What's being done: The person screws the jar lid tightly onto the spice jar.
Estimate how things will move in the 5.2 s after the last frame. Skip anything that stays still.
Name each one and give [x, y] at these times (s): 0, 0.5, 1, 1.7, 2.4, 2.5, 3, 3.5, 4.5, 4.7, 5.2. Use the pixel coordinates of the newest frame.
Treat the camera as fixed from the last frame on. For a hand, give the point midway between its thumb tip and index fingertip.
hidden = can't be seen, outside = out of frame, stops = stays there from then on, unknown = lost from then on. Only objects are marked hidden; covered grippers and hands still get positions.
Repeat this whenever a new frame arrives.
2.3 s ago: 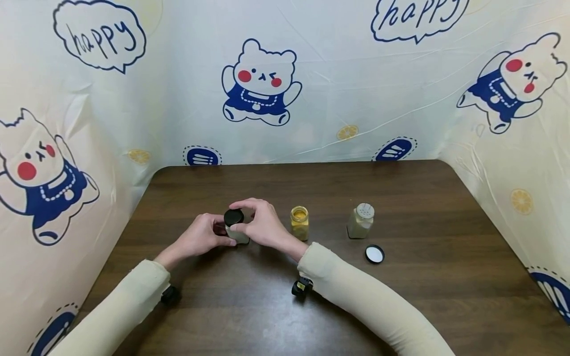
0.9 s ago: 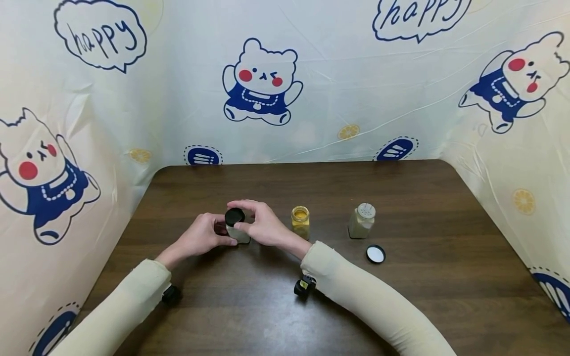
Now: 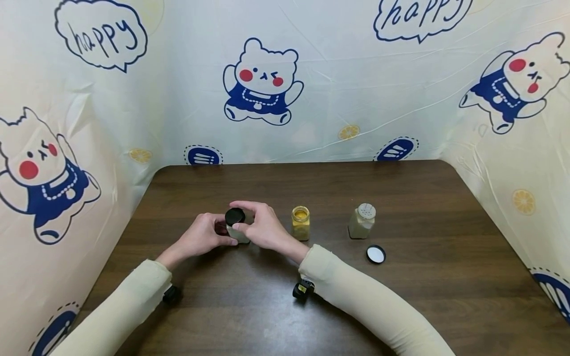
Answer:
left hand: [228, 238] [228, 238] [229, 238] [228, 239] [224, 220] [219, 215] [221, 208] [250, 227] [274, 245] [277, 245] [282, 243]
right hand: [222, 215] [222, 216] [227, 217] [275, 235] [295, 258] [298, 259] [305, 261] [307, 260] stops

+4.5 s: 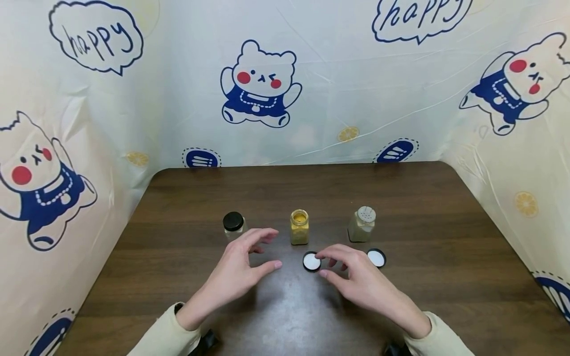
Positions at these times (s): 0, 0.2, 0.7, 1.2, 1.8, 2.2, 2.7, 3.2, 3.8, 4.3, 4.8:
black jar lid with white liner: [312, 261] [312, 261] [312, 261] [312, 261] [312, 261] [312, 261] [312, 260] [313, 261] [312, 262] [317, 258] [321, 254]
left hand: [272, 249] [276, 249] [280, 247] [280, 238] [285, 230] [286, 229] [288, 229] [288, 232] stops
right hand: [309, 267] [310, 267] [310, 265] [309, 264] [306, 262] [304, 262] [304, 261] [303, 262] [302, 263] [307, 258] [311, 253]

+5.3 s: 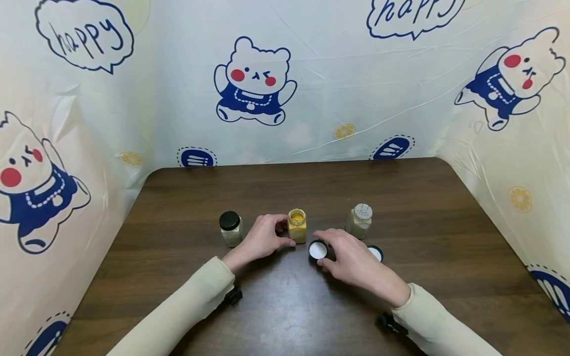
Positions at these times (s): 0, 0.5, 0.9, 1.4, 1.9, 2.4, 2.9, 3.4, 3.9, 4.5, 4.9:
black jar lid with white liner: [318, 250] [318, 246] [317, 239] [318, 232] [318, 225] [317, 222] [317, 220] [317, 217] [314, 214] [307, 214] [302, 215]
right hand: [308, 249] [308, 247] [308, 242] [309, 234] [307, 227] [306, 223] [304, 218] [303, 214] [298, 212] [291, 213] [287, 213]

